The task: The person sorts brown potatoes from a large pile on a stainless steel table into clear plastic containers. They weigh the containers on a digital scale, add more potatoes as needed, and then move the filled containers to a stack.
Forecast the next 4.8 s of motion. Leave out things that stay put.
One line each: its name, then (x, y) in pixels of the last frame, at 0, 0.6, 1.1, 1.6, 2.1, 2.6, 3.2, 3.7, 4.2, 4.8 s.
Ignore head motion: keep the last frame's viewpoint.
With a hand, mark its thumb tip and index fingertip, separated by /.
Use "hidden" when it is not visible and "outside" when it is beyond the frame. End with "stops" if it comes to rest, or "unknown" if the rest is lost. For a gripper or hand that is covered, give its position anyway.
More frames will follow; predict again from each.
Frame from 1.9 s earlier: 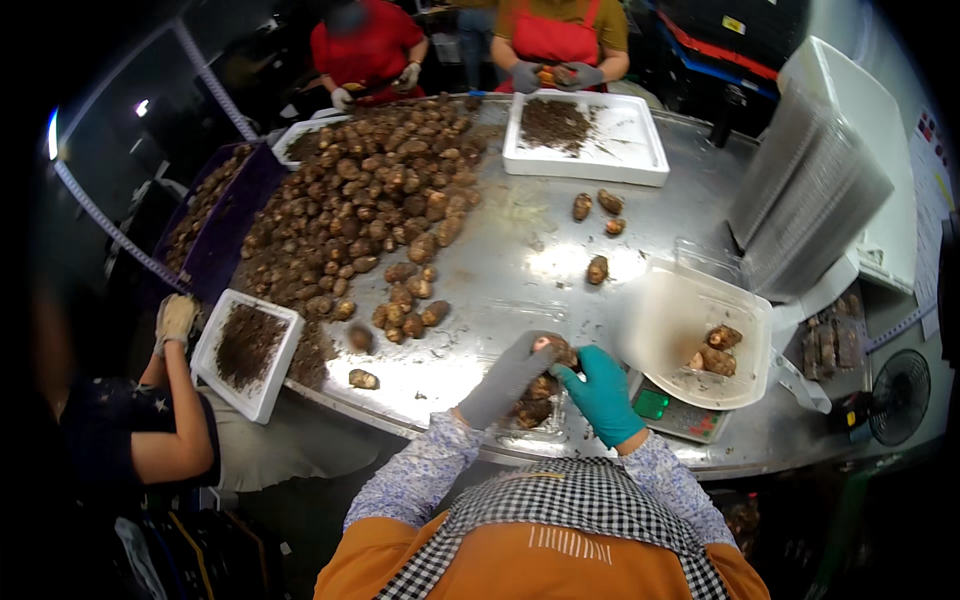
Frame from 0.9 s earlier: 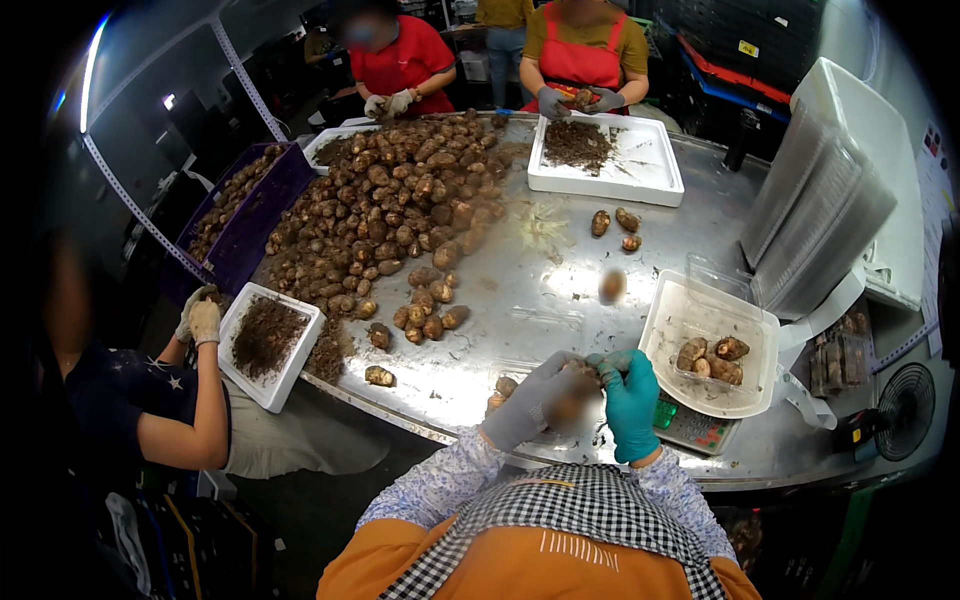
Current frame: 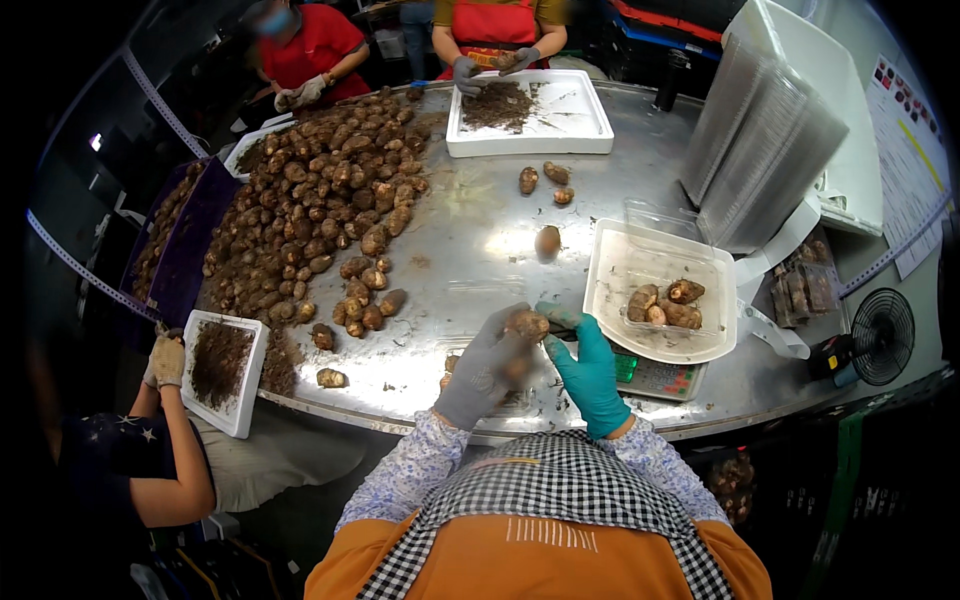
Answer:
large oblong brown potato: (526, 324) (515, 342) (509, 354) (495, 353) (493, 357) (528, 231) (565, 240) (540, 261) (506, 289) (530, 352)
small round brown potato: (514, 367) (504, 387) (500, 390) (493, 389) (489, 390) (470, 389) hidden hidden (476, 329) (511, 393)
left hand: (519, 334)/(525, 309) (521, 360)/(508, 322) (511, 362)/(517, 345) (488, 353)/(505, 341) (486, 361)/(498, 337) (465, 374)/(454, 345) (490, 340)/(471, 322) (570, 248)/(567, 237) (504, 331)/(508, 290) (514, 350)/(537, 339)
right hand: (547, 342)/(550, 313) (537, 352)/(534, 343) (535, 365)/(535, 371) (530, 355)/(526, 351) (524, 359)/(526, 364) (531, 353)/(527, 341) (528, 362)/(523, 354) (534, 372)/(530, 366) (546, 337)/(540, 340) (546, 343)/(544, 323)

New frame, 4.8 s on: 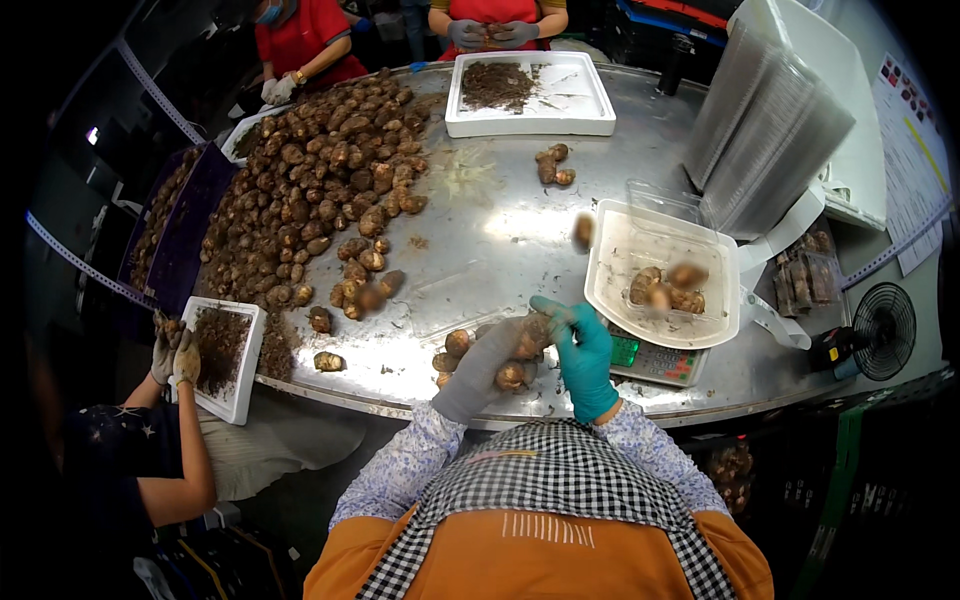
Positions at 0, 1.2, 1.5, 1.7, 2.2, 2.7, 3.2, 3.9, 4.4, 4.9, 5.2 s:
large oblong brown potato: (531, 334) (505, 335) (494, 333) (505, 343) (499, 334) (434, 322) (456, 363) (409, 356) (410, 358) (426, 348) (424, 348)
small round brown potato: (511, 376) (489, 380) (482, 381) (489, 385) (492, 383) (439, 367) (425, 380) (408, 395) (410, 399) (419, 392) (421, 391)
oval dark brown potato: (496, 373) (496, 373) (496, 373) (496, 373) (496, 373) (496, 373) (496, 373) (496, 373) (496, 373) (491, 363) (508, 354)
left hand: (514, 332)/(537, 321) (481, 329)/(510, 341) (476, 335)/(507, 324) (486, 337)/(505, 333) (475, 340)/(501, 342) (419, 324)/(442, 324) (465, 378)/(445, 349) (406, 359)/(408, 354) (391, 357)/(413, 363) (400, 347)/(426, 358) (404, 348)/(427, 354)
right hand: (547, 325)/(545, 305) (522, 335)/(533, 336) (539, 322)/(542, 336) (528, 327)/(541, 336) (517, 343)/(531, 350) (531, 332)/(549, 280) (534, 331)/(534, 309) (518, 357)/(514, 355) (491, 364)/(494, 363) (489, 379)/(490, 356) (508, 370)/(499, 339)

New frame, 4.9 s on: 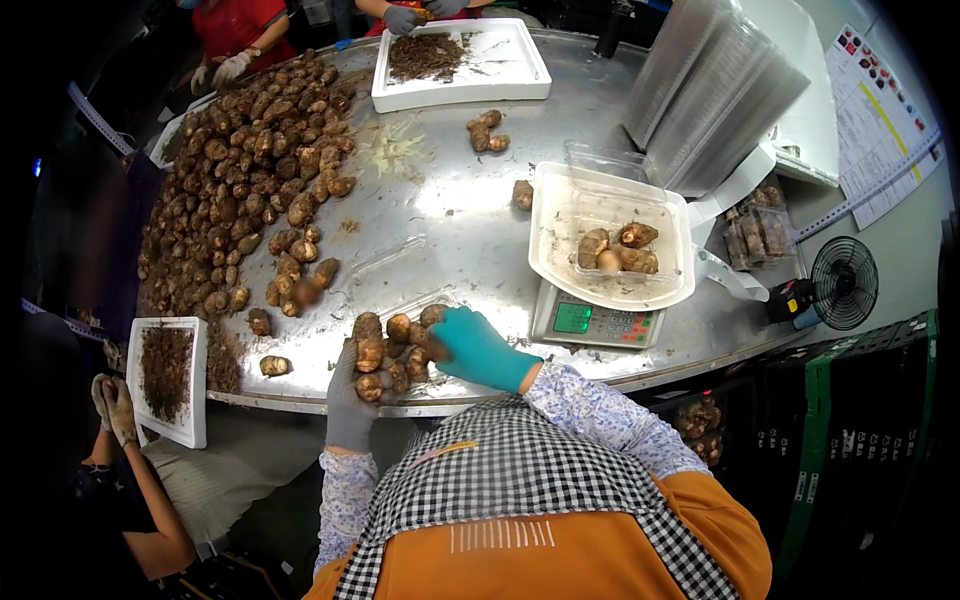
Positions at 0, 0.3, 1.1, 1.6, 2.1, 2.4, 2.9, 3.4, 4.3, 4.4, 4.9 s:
large oblong brown potato: (367, 340) (368, 340) (395, 355) (414, 370) (419, 364) (429, 354) (425, 344) stops
oval dark brown potato: (438, 346) (443, 339) (436, 345) (428, 366) (435, 336) (446, 322) hidden hidden hidden hidden hidden
left hand: (341, 342)/(370, 350) (345, 343)/(370, 346) (399, 363)/(390, 348) (423, 382)/(407, 358) (429, 374)/(415, 348) (436, 359)/(420, 332) (419, 342)/(427, 332) (420, 348)/(420, 332) (426, 346)/(423, 330) (427, 348)/(424, 333) (423, 350)/(423, 339)
right hand: (439, 363)/(437, 338) (457, 351)/(443, 320) (458, 350)/(470, 326) (458, 359)/(452, 339) (460, 337)/(462, 305) (469, 322)/(474, 291) (445, 354)/(439, 332) (446, 354)/(444, 344) (449, 348)/(449, 344) (449, 348)/(449, 343) (447, 358)/(451, 353)

